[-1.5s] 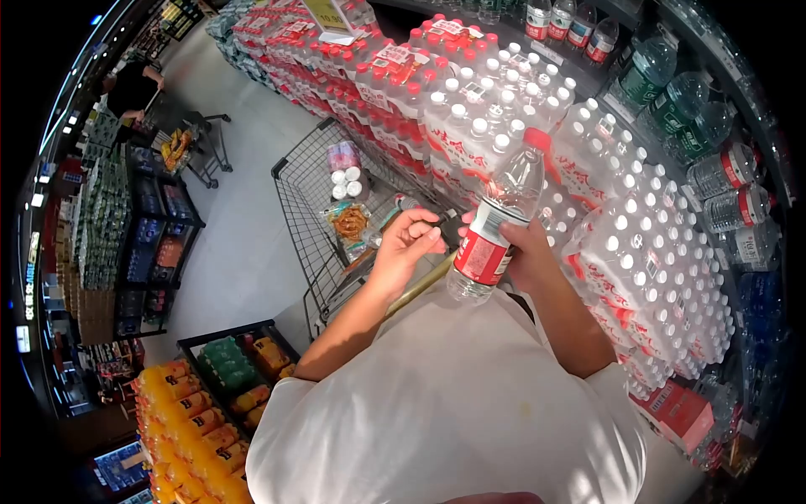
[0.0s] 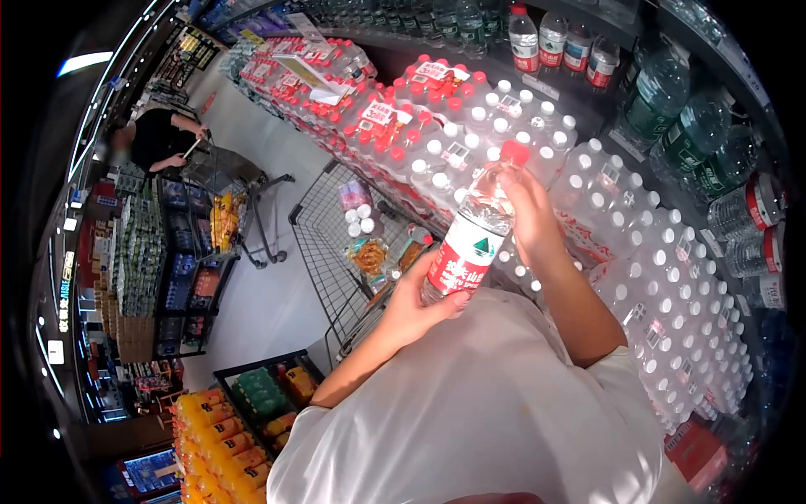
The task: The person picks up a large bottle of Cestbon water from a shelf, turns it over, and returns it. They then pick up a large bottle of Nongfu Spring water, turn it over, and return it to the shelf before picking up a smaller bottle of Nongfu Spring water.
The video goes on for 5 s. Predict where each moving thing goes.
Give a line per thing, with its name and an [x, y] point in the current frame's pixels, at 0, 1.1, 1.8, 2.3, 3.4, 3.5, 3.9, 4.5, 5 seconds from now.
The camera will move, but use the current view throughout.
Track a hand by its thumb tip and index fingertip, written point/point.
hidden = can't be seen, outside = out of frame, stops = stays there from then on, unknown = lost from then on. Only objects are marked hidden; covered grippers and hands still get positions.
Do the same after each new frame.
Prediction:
red-capped Nongfu Spring water bottle: [476, 229] [580, 58] [597, 70] stops
red-capped Nongfu Spring water bottle: [524, 40] [524, 40] [524, 40] [520, 39] [569, 56] stops
left hand: [467, 295]/[456, 254] [439, 269]/[440, 272] [432, 278]/[434, 277] [422, 290]/[424, 288] [427, 283]/[430, 282] [426, 284]/[430, 284] [427, 282]/[432, 281] [427, 274]/[431, 275] [413, 272]/[413, 267]
right hand: [504, 173]/[488, 166] [572, 57]/[593, 39] [541, 65]/[555, 45] [512, 44]/[530, 23] [512, 58]/[513, 31] [512, 49]/[516, 27] [528, 3]/outside outside [477, 64]/[480, 35]

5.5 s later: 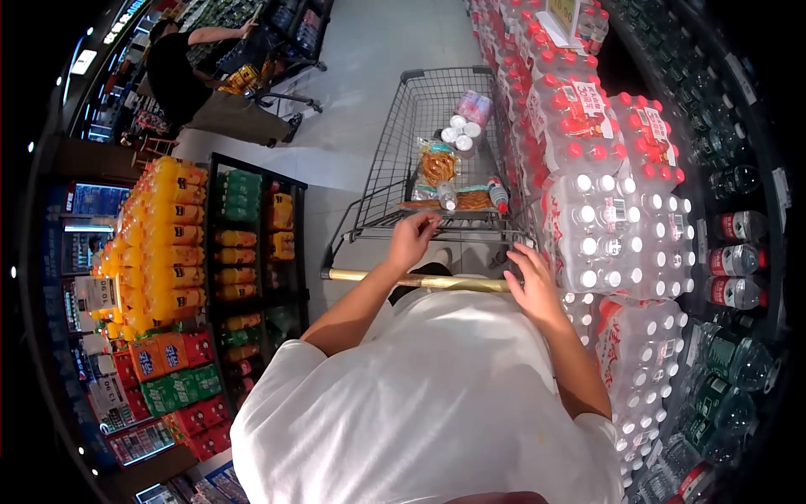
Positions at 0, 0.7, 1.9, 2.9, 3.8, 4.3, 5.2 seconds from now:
red-capped Nongfu Spring water bottle: [497, 194] [497, 194] [432, 192] [464, 243] [468, 270] [466, 270] [535, 364]
left hand: [433, 225]/[437, 219] [458, 206]/[475, 192] [438, 195]/[443, 183] [449, 221]/[492, 197] [477, 273]/[519, 251] [477, 272]/[511, 250] [570, 427]/[598, 405]
right hand: [510, 273]/[514, 253] [467, 276]/[472, 279] [432, 289]/[436, 293] [440, 329]/[383, 291] [402, 375]/[390, 303] [407, 370]/[394, 310] [470, 455]/[480, 400]

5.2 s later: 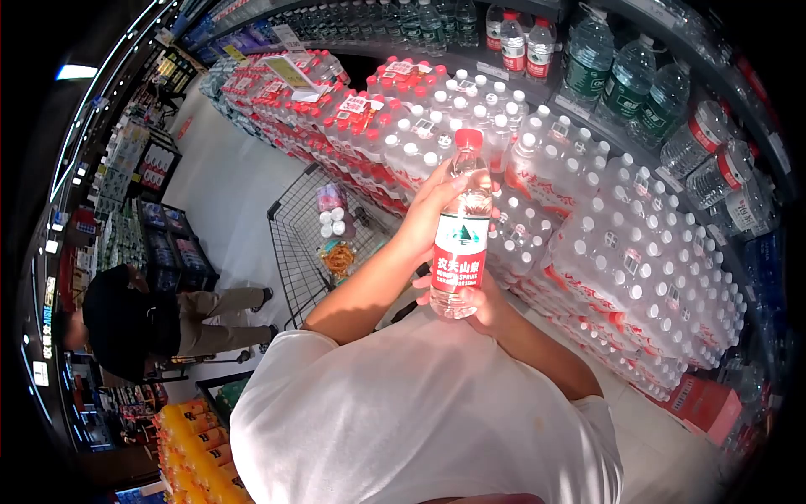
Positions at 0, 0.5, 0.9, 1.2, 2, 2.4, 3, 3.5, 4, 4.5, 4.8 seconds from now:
red-capped Nongfu Spring water bottle: [461, 227] [503, 234] [447, 234] [409, 225] [428, 218] [524, 254] [585, 227] [468, 46] [488, 38] stops
left hand: [460, 176]/[476, 161] [506, 185]/[516, 167] [438, 187]/[450, 166] [402, 188]/[411, 168] [436, 198]/[441, 191] [540, 238]/[538, 219] [595, 266]/[592, 232] [484, 63]/[464, 42] [492, 52]/[479, 31] [479, 46]/[467, 35] [442, 61]/[437, 53]
right hand: [463, 289]/[432, 265] [501, 301]/[465, 275] [462, 295]/[429, 277] [422, 284]/[410, 263] [476, 265]/[471, 255] [510, 323]/[515, 287] [568, 286]/[592, 246] [605, 229]/[629, 214] [603, 234]/[618, 223] stops

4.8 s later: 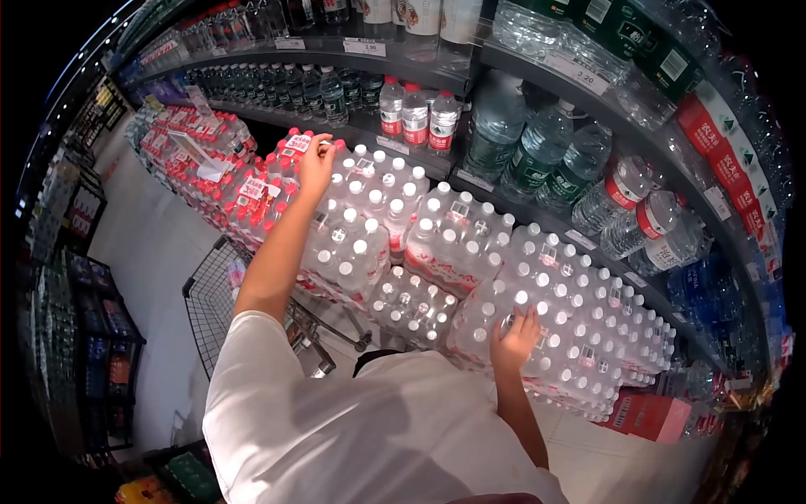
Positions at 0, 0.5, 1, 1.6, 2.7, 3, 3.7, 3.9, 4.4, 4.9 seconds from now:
wire shopping cart with gold handle: [227, 300] [227, 300] [244, 364] [245, 418] [320, 444] [340, 457] [341, 471] [340, 471] [364, 467] [379, 481]
left hand: [334, 149]/[330, 138] [249, 349]/[247, 342] [263, 420]/[268, 430] [302, 477]/[292, 473] [338, 478]/[340, 477] [365, 488]/[368, 487] [382, 488]/[380, 489] [381, 488]/[380, 489] [385, 486]/[387, 487] [393, 489]/[396, 491]
right hand: [502, 323]/[518, 310] [486, 335]/[506, 316] [475, 367]/[485, 350] [378, 437]/[382, 429] [425, 467]/[424, 467] [453, 467]/[452, 467] [467, 463]/[467, 463] [467, 460]/[465, 460] [474, 459]/[470, 459] [487, 467]/[484, 466]

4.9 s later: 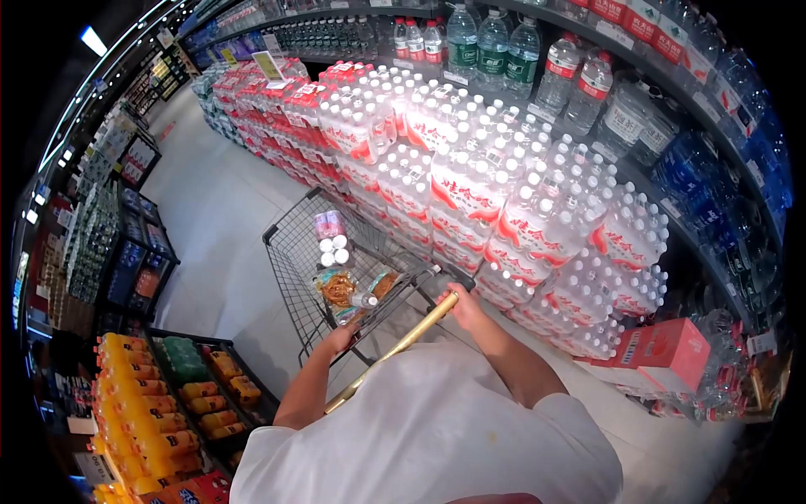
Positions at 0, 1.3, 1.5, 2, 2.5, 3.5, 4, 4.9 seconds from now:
white-capped water bottle with tiger label: [363, 300] [363, 300] [363, 300] [363, 300] [363, 300] [311, 276] [250, 162] [280, 129]
wire shopping cart with gold handle: [341, 282] [382, 337] [394, 344] [405, 368] [373, 357] [279, 243] [257, 185] [257, 185]
left hand: [357, 323]/[361, 332] [405, 396]/[404, 401] [423, 404]/[419, 409] [458, 419]/[454, 426] [422, 408]/[414, 410] [322, 285]/[318, 275] [229, 158]/[232, 161] [265, 118]/[285, 114]
right hand: [450, 283]/[449, 287] [513, 370]/[508, 374] [527, 372]/[520, 375] [548, 360]/[546, 360] [511, 361]/[502, 361] [369, 274]/[360, 284] [368, 212]/[367, 219] [266, 158]/[278, 143]

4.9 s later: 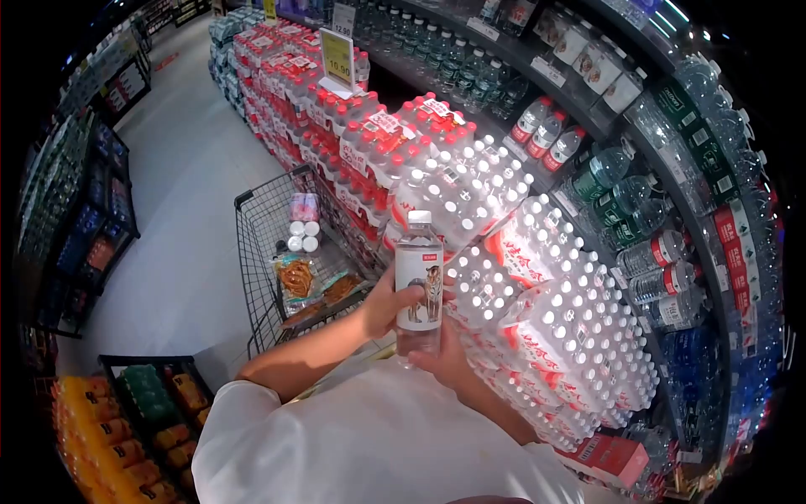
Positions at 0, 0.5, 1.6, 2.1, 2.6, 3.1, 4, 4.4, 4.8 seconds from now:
white-capped water bottle with tiger label: [419, 285] [434, 298] [443, 273] [437, 238] [372, 187] [385, 183] [480, 199] [494, 179] [465, 149]
wire shopping cart with gold handle: [302, 267] [302, 267] [303, 273] [273, 259] [237, 229] [241, 195] stops
left hand: [424, 286]/[436, 261] [347, 256]/[341, 249] [331, 327]/[325, 342] [282, 303]/[279, 320] [246, 272]/[242, 283] [264, 89]/[267, 91] [509, 102]/[519, 112] [458, 137]/[461, 134] [474, 124]/[478, 133]
right hand: [404, 353]/[415, 314] [419, 354]/[420, 327] [449, 309]/[439, 302] [437, 275]/[432, 266] [358, 217]/[363, 208] [369, 217]/[373, 207] [466, 225]/[468, 215] [474, 206]/[480, 197] [439, 175]/[456, 164]

